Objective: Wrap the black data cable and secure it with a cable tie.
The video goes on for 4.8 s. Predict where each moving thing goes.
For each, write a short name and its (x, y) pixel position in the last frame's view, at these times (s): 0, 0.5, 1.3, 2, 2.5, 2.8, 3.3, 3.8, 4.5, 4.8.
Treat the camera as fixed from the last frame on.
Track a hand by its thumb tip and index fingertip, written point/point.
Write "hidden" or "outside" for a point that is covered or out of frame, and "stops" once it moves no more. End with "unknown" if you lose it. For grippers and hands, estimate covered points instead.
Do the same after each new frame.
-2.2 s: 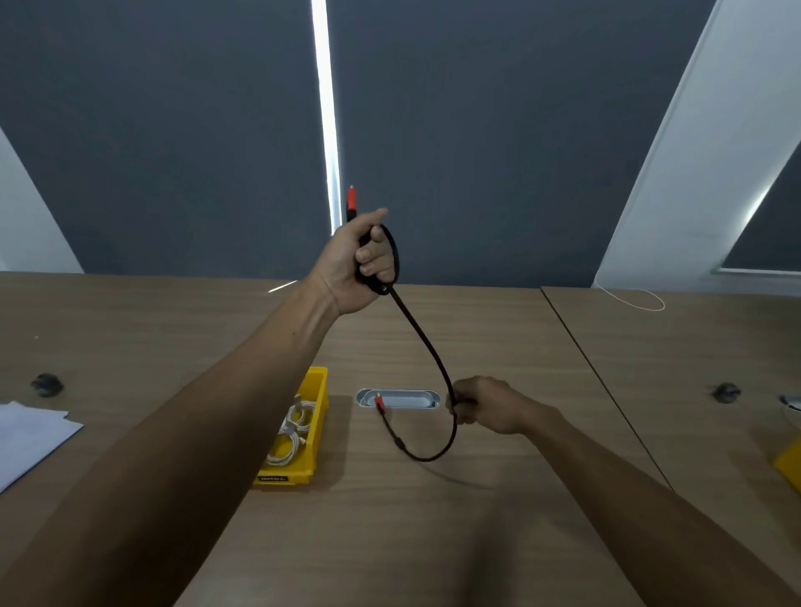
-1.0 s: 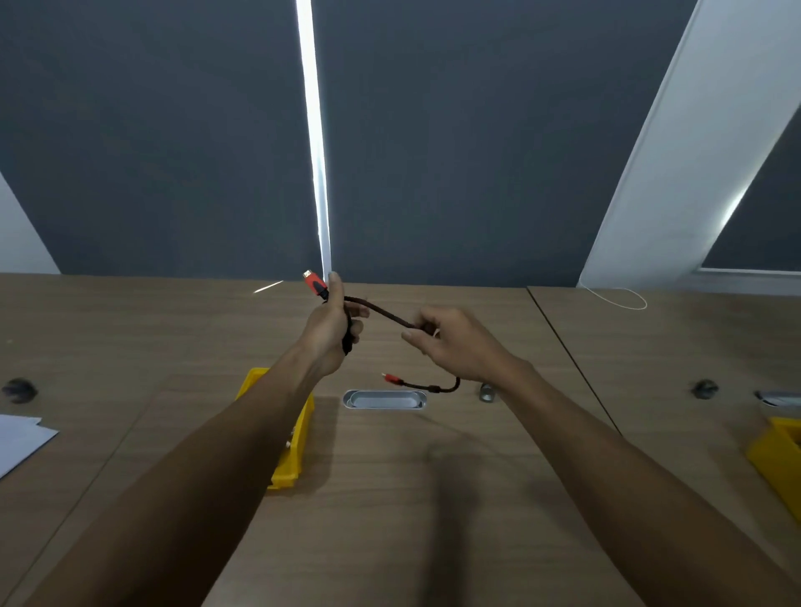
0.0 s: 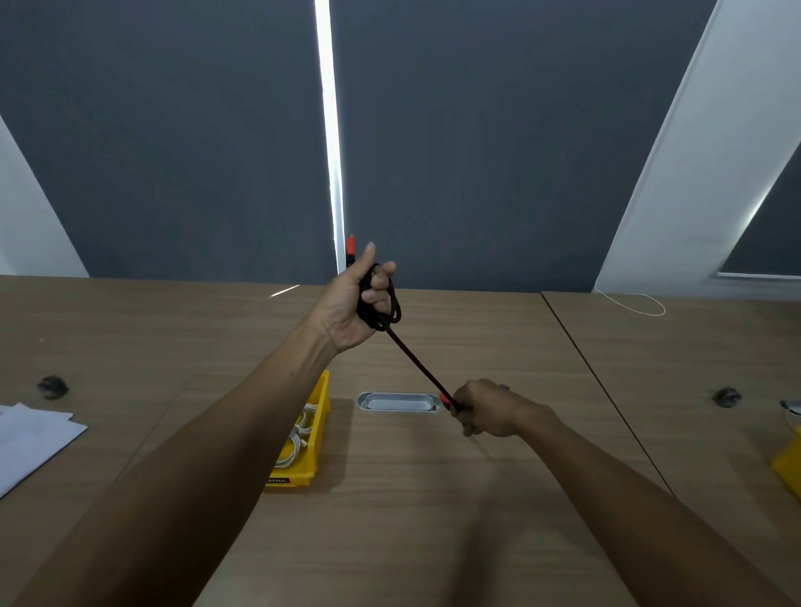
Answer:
black data cable with red plugs: (386, 319) (433, 334) (385, 338) (399, 355) (397, 342) (389, 344) (404, 351) (416, 356) (428, 412) (440, 411)
left hand: (379, 247)/(397, 269) (417, 326)/(418, 361) (387, 298)/(391, 299) (419, 324)/(416, 348) (412, 329)/(415, 369) (402, 315)/(409, 350) (399, 334)/(406, 338) (417, 343)/(411, 346) (425, 406)/(431, 397) (443, 404)/(445, 399)
right hand: (466, 412)/(462, 423) (453, 333)/(467, 343) (420, 415)/(414, 417) (454, 407)/(463, 411) (436, 345)/(438, 337) (416, 358)/(425, 349) (433, 330)/(427, 343) (434, 358)/(434, 366) (432, 366)/(420, 360) (451, 366)/(448, 369)

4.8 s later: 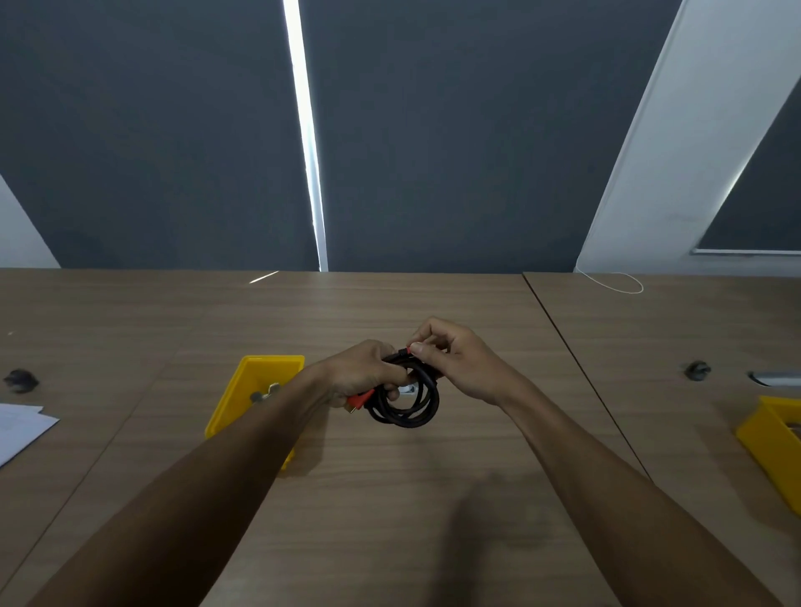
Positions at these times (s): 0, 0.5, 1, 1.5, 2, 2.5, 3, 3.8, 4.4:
black data cable with red plugs: (403, 390) (446, 415) (487, 444) (512, 462) (596, 531) (619, 585) (592, 588) (593, 512) (537, 479)
grey cable tie: hidden outside outside outside outside outside (618, 561) (605, 450) (545, 437)
left hand: (407, 384)/(408, 378) (448, 401)/(446, 400) (475, 421)/(485, 435) (502, 440)/(502, 430) (580, 495)/(573, 503) (608, 551)/(601, 564) (581, 556)/(579, 567) (588, 481)/(585, 490) (537, 450)/(532, 455)
right hand: (414, 345)/(411, 348) (455, 396)/(468, 384) (492, 424)/(486, 407) (521, 439)/(519, 427) (611, 504)/(604, 496) (661, 605)/(647, 594) outside/(617, 599) (607, 456)/(600, 447) (548, 446)/(545, 460)

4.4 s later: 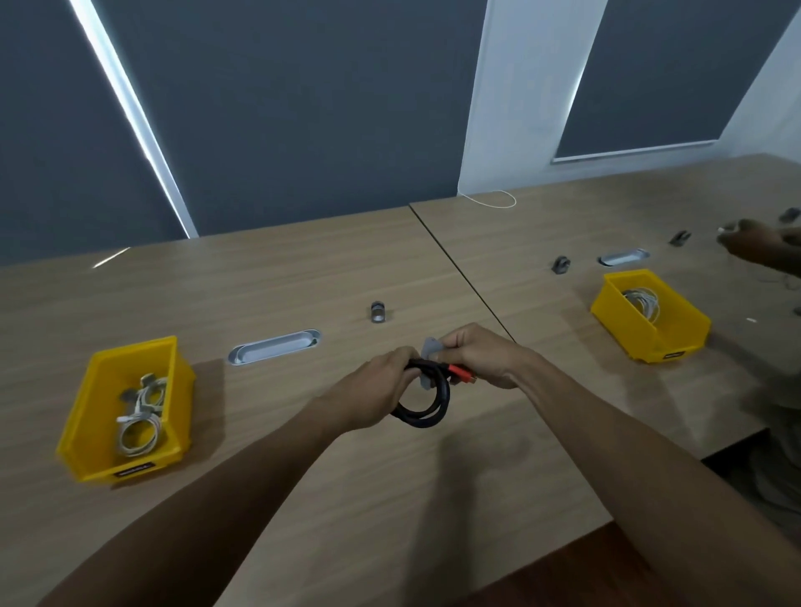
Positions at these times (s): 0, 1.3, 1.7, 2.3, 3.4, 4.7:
black data cable with red plugs: (423, 392) (442, 371) (449, 368) (454, 360) (452, 363) (443, 360)
grey cable tie: (431, 352) (434, 332) (440, 329) (444, 331) (437, 336) (431, 334)
left hand: (419, 365)/(416, 372) (435, 346)/(432, 346) (441, 341)/(442, 342) (442, 338)/(438, 341) (437, 340)/(439, 346) (433, 336)/(439, 350)
right hand: (431, 359)/(431, 373) (444, 367)/(443, 358) (446, 358)/(445, 352) (452, 336)/(453, 335) (445, 337)/(453, 321) (439, 327)/(439, 333)

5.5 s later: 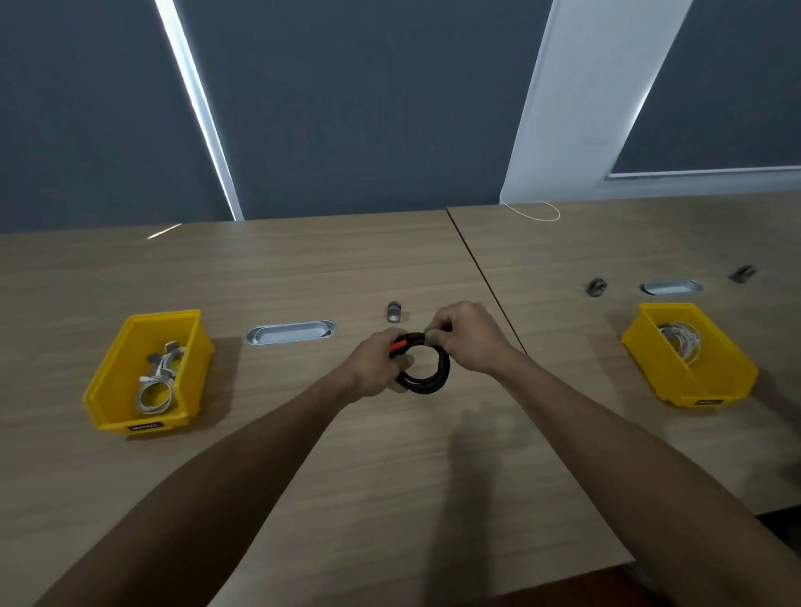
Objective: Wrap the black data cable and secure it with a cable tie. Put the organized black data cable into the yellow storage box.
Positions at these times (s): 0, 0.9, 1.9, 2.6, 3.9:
black data cable with red plugs: (422, 362) (292, 336) (141, 352) (155, 374) (182, 389)
grey cable tie: (428, 337) (290, 314) (123, 342) (141, 367) (168, 380)
yellow storage box: (150, 372) (150, 372) (150, 372) (150, 372) (179, 377)
left hand: (410, 357)/(415, 343) (268, 325)/(286, 323) (112, 370)/(122, 367) (140, 394)/(146, 393) (138, 396)/(157, 393)
right hand: (427, 336)/(430, 343) (309, 336)/(322, 308) (148, 335)/(154, 312) (169, 353)/(161, 356) (220, 385)/(200, 373)

